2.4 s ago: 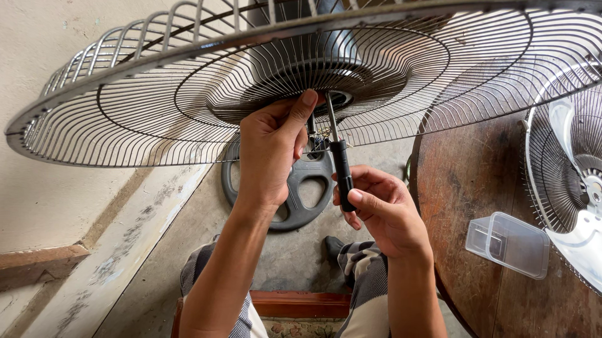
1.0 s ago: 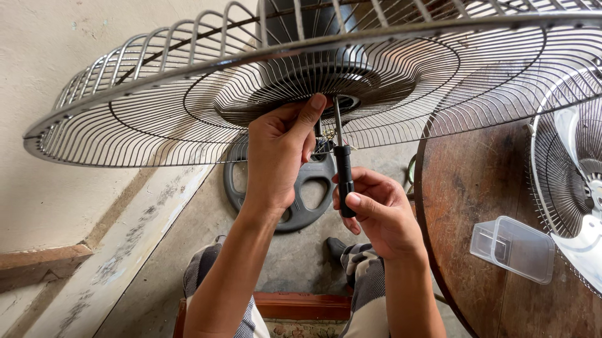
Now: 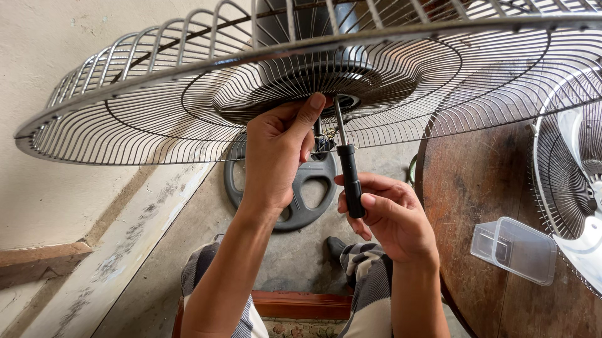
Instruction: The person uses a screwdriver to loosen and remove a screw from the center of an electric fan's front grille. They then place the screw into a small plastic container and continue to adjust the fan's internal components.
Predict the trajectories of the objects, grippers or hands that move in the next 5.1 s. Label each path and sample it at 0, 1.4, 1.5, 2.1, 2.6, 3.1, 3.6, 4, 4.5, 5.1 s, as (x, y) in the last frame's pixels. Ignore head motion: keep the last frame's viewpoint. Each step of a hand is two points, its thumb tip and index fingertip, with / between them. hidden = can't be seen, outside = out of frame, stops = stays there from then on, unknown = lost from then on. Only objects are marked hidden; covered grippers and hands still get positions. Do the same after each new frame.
left hand: (319, 101)/(332, 116) (343, 141)/(341, 143) (342, 148)/(341, 146) (346, 150)/(343, 145) (341, 148)/(342, 144) (343, 150)/(339, 147) (338, 149)/(341, 143) (308, 109)/(328, 110) (306, 92)/(334, 110) (306, 96)/(328, 110)
right hand: (369, 197)/(345, 180) (360, 197)/(348, 178) (360, 198)/(348, 177) (355, 201)/(350, 178) (362, 197)/(339, 184) (359, 198)/(344, 182) (363, 197)/(336, 188) (361, 200)/(343, 185) (358, 195)/(343, 182) (352, 199)/(348, 182)

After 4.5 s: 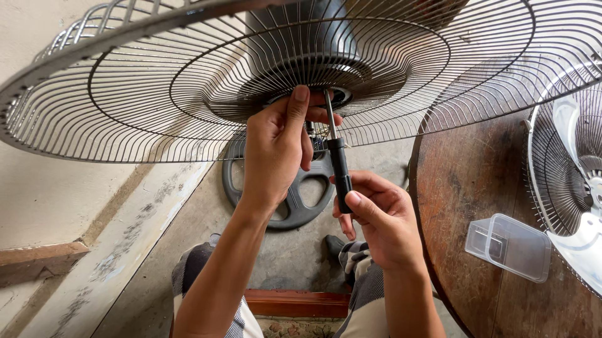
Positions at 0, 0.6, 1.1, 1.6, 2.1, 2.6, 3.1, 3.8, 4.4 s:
wire fan grille with dark hub: (307, 84) (306, 86) (305, 85) (304, 87) (303, 87) (301, 90) (300, 90) (302, 93) (303, 96)
left hand: (301, 90)/(329, 109) (300, 95)/(323, 108) (300, 94)/(323, 115) (303, 97)/(326, 113) (302, 97)/(325, 113) (302, 99)/(327, 117) (303, 99)/(328, 115) (327, 121)/(334, 119) (337, 153)/(337, 142)
right hand: (353, 194)/(339, 181) (347, 198)/(344, 181) (349, 197)/(344, 177) (366, 194)/(342, 180) (359, 197)/(345, 181) (352, 199)/(344, 178) (349, 200)/(351, 176) (343, 200)/(352, 176) (343, 199)/(347, 175)

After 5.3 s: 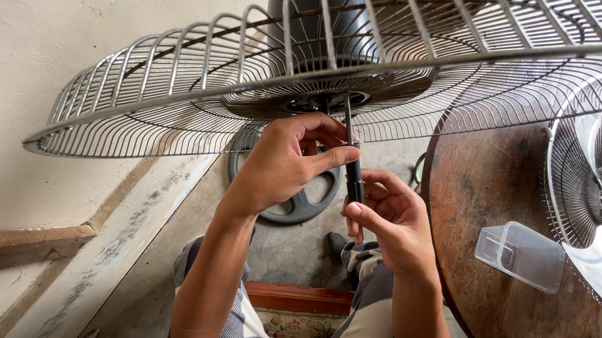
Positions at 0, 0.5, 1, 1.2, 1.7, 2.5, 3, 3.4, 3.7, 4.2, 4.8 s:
left hand: (353, 158)/(349, 148) (350, 154)/(352, 146) (356, 159)/(352, 147) (352, 158)/(354, 149) (352, 160)/(349, 147) (347, 156)/(356, 140) (335, 107)/(347, 110) (334, 104)/(341, 120) (335, 104)/(337, 120) (336, 103)/(339, 109) (336, 99)/(340, 109)
right hand: (353, 205)/(353, 176) (363, 209)/(348, 178) (356, 211)/(352, 178) (368, 202)/(349, 177) (363, 205)/(352, 178) (362, 203)/(341, 192) (361, 203)/(349, 184) (364, 203)/(358, 185) (365, 202)/(360, 185) (364, 199)/(366, 176) (371, 193)/(374, 172)

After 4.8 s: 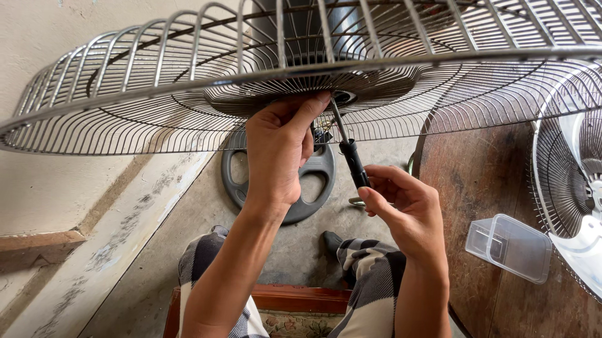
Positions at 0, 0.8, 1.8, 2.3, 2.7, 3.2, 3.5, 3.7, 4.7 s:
black-handled screwdriver: (349, 150) (359, 141) (357, 139) (359, 138) (384, 151) (384, 133) (372, 135) (375, 132) (369, 137)
left hand: (323, 99)/(327, 109) (330, 98)/(333, 103) (334, 97)/(338, 104) (335, 100)/(338, 104) (335, 101)/(338, 104) (333, 98)/(333, 96) stops
right hand: (362, 191)/(364, 171) (366, 181)/(369, 158) (359, 179)/(364, 157) (362, 171)/(365, 145) (368, 147)/(370, 141) (360, 106)/(365, 93) (349, 104)/(355, 89) stops

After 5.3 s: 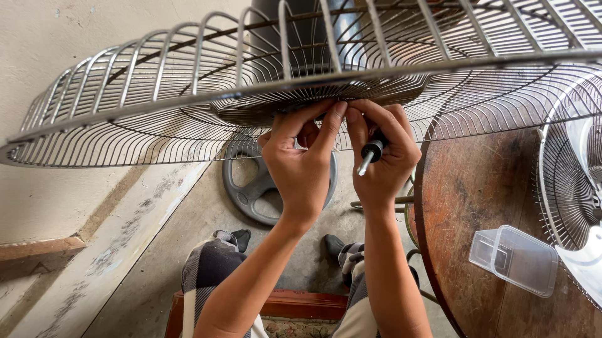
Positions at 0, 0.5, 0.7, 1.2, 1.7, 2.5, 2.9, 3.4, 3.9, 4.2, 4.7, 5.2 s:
black-handled screwdriver: (372, 152) (379, 157) (378, 159) (379, 159) (382, 157) (387, 166) (403, 202) (436, 231) (440, 227) (437, 231) (434, 236) (439, 246)
small metal screw: hidden hidden hidden hidden hidden (342, 116) (355, 156) (382, 191) (386, 205) (386, 216) (380, 225) (376, 223)
left hand: (342, 111)/(338, 104) (341, 107)/(337, 105) (341, 105)/(339, 105) (341, 109)/(337, 110) (343, 111)/(336, 117) (338, 125)/(334, 127) (355, 167)/(349, 165) (381, 205)/(374, 198) (382, 225)/(375, 216) (383, 229)/(386, 216) (372, 237)/(386, 226) (369, 234)/(378, 221)
right hand: (351, 113)/(356, 100) (357, 117)/(356, 102) (356, 116)/(356, 102) (354, 115)/(354, 102) (357, 115)/(355, 102) (365, 126)/(365, 111) (366, 163)/(362, 148) (386, 195)/(382, 181) (389, 203)/(387, 196) (385, 210)/(380, 206) (382, 217)/(375, 213) (382, 222)/(374, 216)

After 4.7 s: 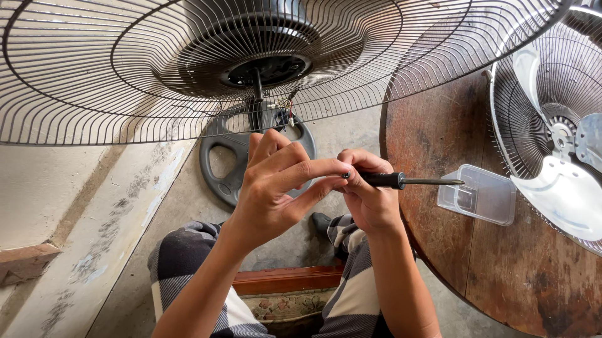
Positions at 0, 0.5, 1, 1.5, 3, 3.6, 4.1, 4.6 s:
black-handled screwdriver: (400, 180) (404, 189) (410, 194) (416, 212) (474, 231) (464, 221) (472, 208) (441, 189)
small metal screw: (345, 175) (340, 172) (342, 171) (359, 168) (472, 192) (469, 193) (457, 199) (457, 199)
small clear plastic container: (477, 194) (477, 194) (477, 194) (477, 194) (466, 178) (476, 184) (478, 196) (478, 196)
left hand: (336, 185)/(344, 168) (332, 181)/(336, 164) (336, 178)/(338, 162) (352, 177)/(346, 165) (434, 215)/(432, 191) (425, 211)/(425, 197) (417, 219)/(419, 192) (391, 193)/(381, 178)
right hand: (348, 170)/(342, 167) (348, 173)/(342, 170) (347, 178)/(349, 170) (358, 173)/(363, 166) (458, 204)/(466, 194) (457, 203)/(460, 195) (457, 204)/(461, 195) (426, 194)/(429, 181)

